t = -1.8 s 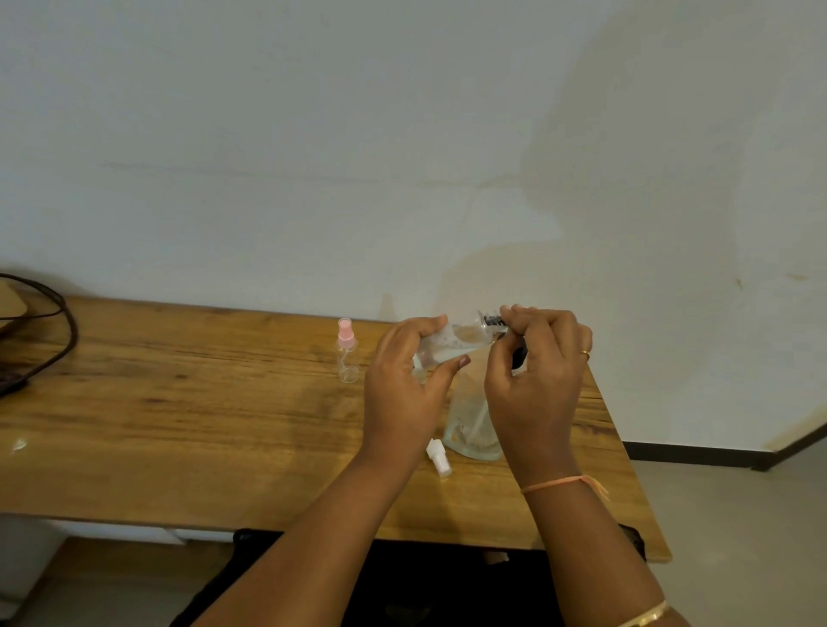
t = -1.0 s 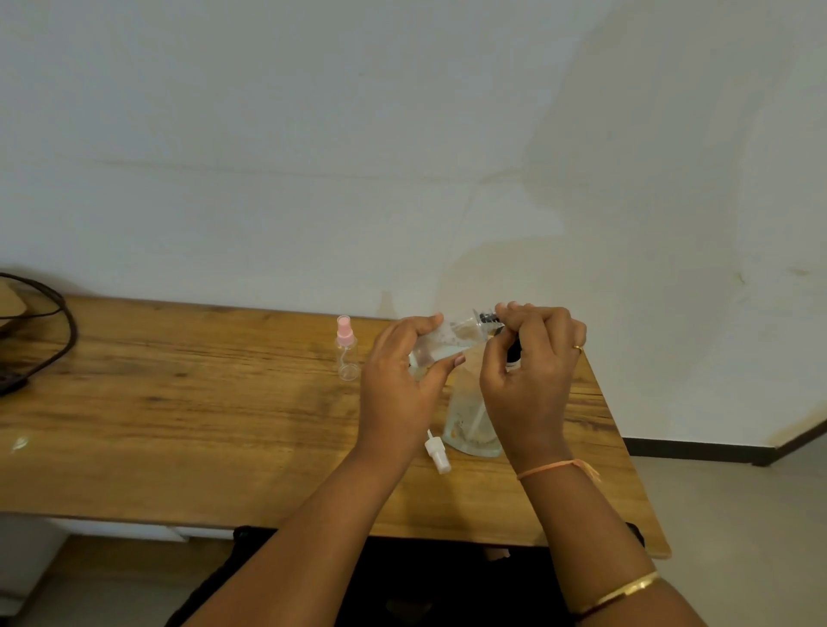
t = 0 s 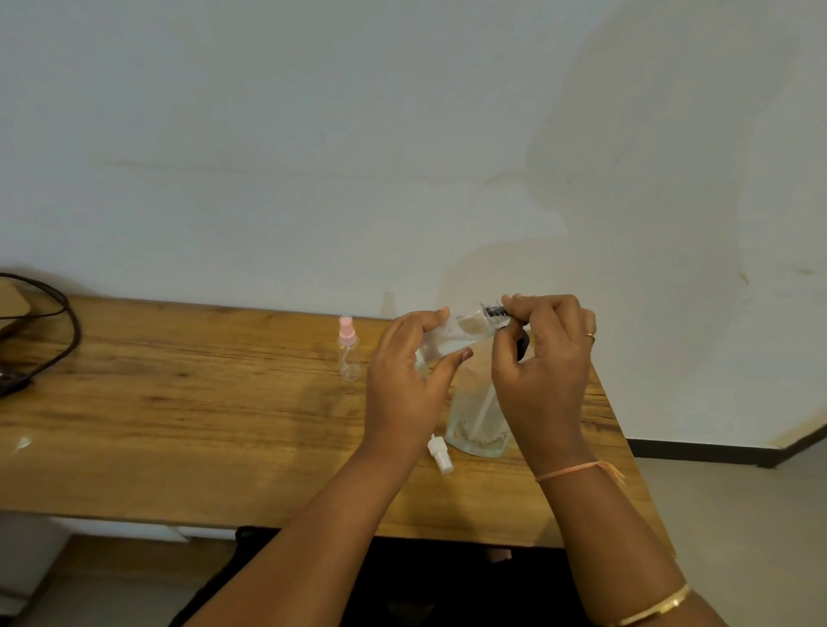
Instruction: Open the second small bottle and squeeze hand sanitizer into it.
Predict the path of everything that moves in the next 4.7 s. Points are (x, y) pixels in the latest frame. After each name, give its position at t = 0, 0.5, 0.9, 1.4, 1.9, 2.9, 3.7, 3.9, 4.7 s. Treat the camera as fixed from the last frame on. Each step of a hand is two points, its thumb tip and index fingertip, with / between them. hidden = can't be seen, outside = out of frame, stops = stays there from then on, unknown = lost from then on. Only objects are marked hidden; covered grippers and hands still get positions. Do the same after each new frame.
left hand: (470, 349)/(450, 309) (467, 355)/(450, 315) (469, 351)/(448, 310) (470, 353)/(449, 315) (471, 357)/(451, 321) (467, 352)/(447, 315) (468, 350)/(448, 315) (465, 359)/(444, 324) (462, 357)/(444, 325)

